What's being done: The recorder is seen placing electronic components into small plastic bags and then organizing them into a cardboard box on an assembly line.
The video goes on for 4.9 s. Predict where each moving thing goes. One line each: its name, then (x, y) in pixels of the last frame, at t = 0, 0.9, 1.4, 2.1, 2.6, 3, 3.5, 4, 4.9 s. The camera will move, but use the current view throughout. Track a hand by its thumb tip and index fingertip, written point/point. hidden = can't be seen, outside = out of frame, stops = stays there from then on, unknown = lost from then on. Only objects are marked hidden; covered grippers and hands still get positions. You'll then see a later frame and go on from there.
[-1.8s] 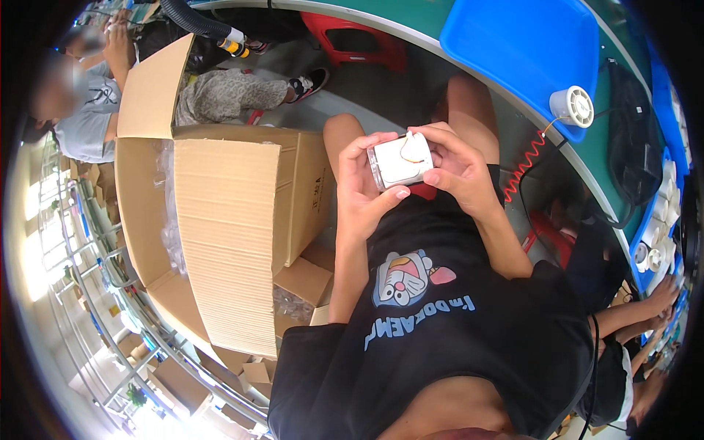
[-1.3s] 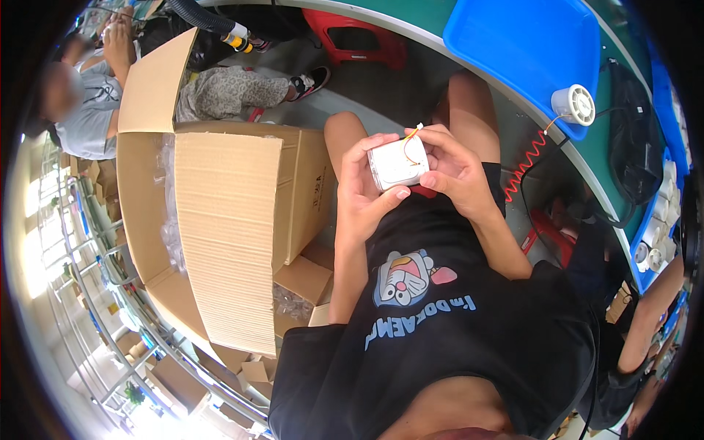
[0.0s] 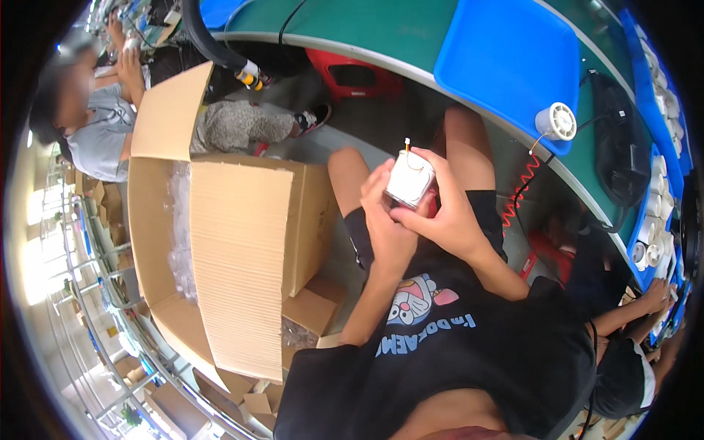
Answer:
white cylindrical fan motor with wire: (410, 179) (558, 7) outside outside stops
white cylindrical fan motor with wire: (556, 121) (556, 121) (556, 121) (550, 120) (405, 91) (365, 175) (372, 164) (290, 92) (431, 194)
clear plastic housing: hidden hidden hidden hidden hidden hidden (183, 184) (289, 350) (281, 99)
left hand: (428, 197)/(386, 171) (448, 109)/(446, 90) (373, 217)/(369, 215) (381, 223)/(379, 216) (339, 285)/(327, 258) (196, 220)/(183, 211) (194, 179)/(175, 177) (278, 357)/(276, 317) (267, 101)/(282, 89)
right hand: (401, 215)/(414, 158) (548, 5)/(566, 1) outside (545, 136)/(551, 108) (415, 56)/(400, 54) (366, 143)/(351, 168) (376, 141)/(368, 154) (297, 71)/(284, 82) (442, 179)/(425, 180)

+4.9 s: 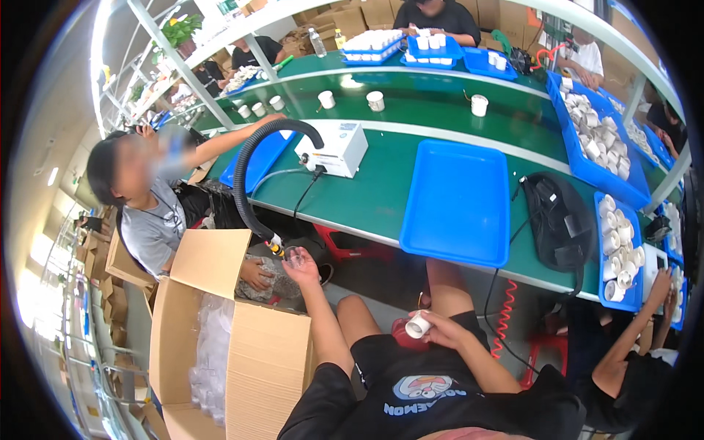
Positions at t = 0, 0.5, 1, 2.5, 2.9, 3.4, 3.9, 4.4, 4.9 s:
white cylindrical fan motor with wire: (418, 326) (388, 311) (370, 310) (357, 334) (373, 328) (402, 300) (451, 228) (492, 103) (491, 99)
clear plastic housing: (294, 258) (361, 329) (368, 302) (389, 329) (390, 330) hidden hidden hidden hidden
left hand: (283, 259)/(294, 250) (351, 321)/(355, 316) (360, 300)/(356, 283) (414, 335)/(391, 307) (419, 331)/(392, 309) (415, 311)/(390, 297) (422, 288)/(396, 258) (374, 357)/(347, 351) (380, 344)/(344, 348)
right hand: (425, 313)/(412, 317) (403, 321)/(392, 304) (403, 304)/(401, 275) (416, 329)/(405, 296) (406, 333)/(402, 298) (403, 322)/(405, 286) (436, 227)/(438, 202) (477, 116)/(483, 105) (477, 120)/(485, 98)

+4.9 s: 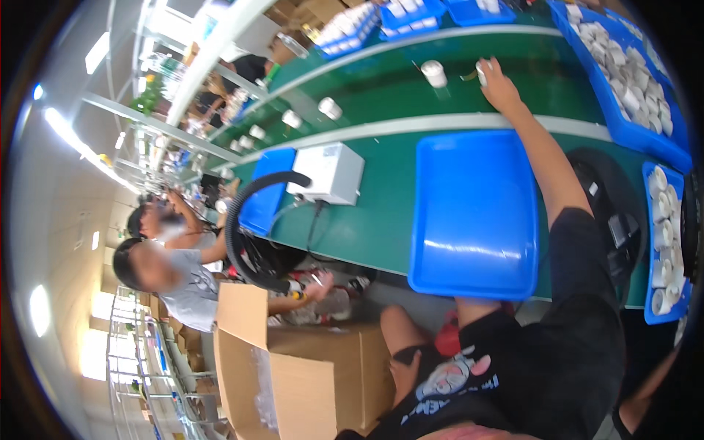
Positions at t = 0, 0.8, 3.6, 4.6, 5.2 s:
white cylindrical fan motor with wire: (483, 73) (429, 109) stops
empty blue plastic tray: (474, 214) (454, 196) (488, 56) (526, 48) (526, 52)
blue tray filled with white motors: (348, 27) (348, 27) (348, 27) (348, 27) (397, 69)
left hand: (422, 353)/(390, 358) (414, 350)/(391, 354) (411, 347)/(389, 354) (447, 172)/(449, 155) (418, 94)/(406, 83)
right hand: (482, 88)/(483, 60) (487, 120)/(498, 121) (522, 74)/(515, 77) (543, 65)/(536, 66) (544, 74)/(537, 78)

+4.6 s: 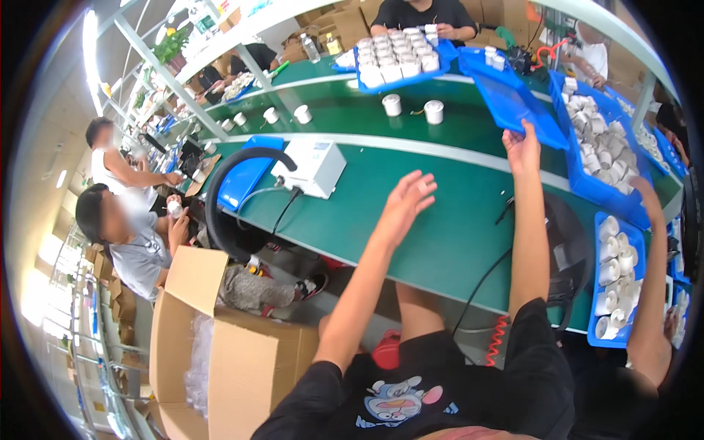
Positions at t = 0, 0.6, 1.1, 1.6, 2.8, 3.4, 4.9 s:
empty blue plastic tray: (515, 101) (513, 106) (508, 96) (490, 91) (332, 35) hidden hidden
blue tray filled with white motors: (400, 60) (402, 87) (387, 150) (382, 222) (395, 221) stops
left hand: (421, 185)/(425, 173) (411, 119)/(403, 108) (378, 197)/(375, 181) (364, 271)/(366, 255) (393, 335)/(391, 337) (403, 337)/(401, 336) (201, 367)/(189, 366)
right hand: (526, 119)/(520, 119) (525, 126)/(518, 128) (517, 119)/(511, 119) (503, 120)/(498, 120) (437, 144)/(442, 149) (371, 193)/(375, 172) (363, 144)/(378, 125)

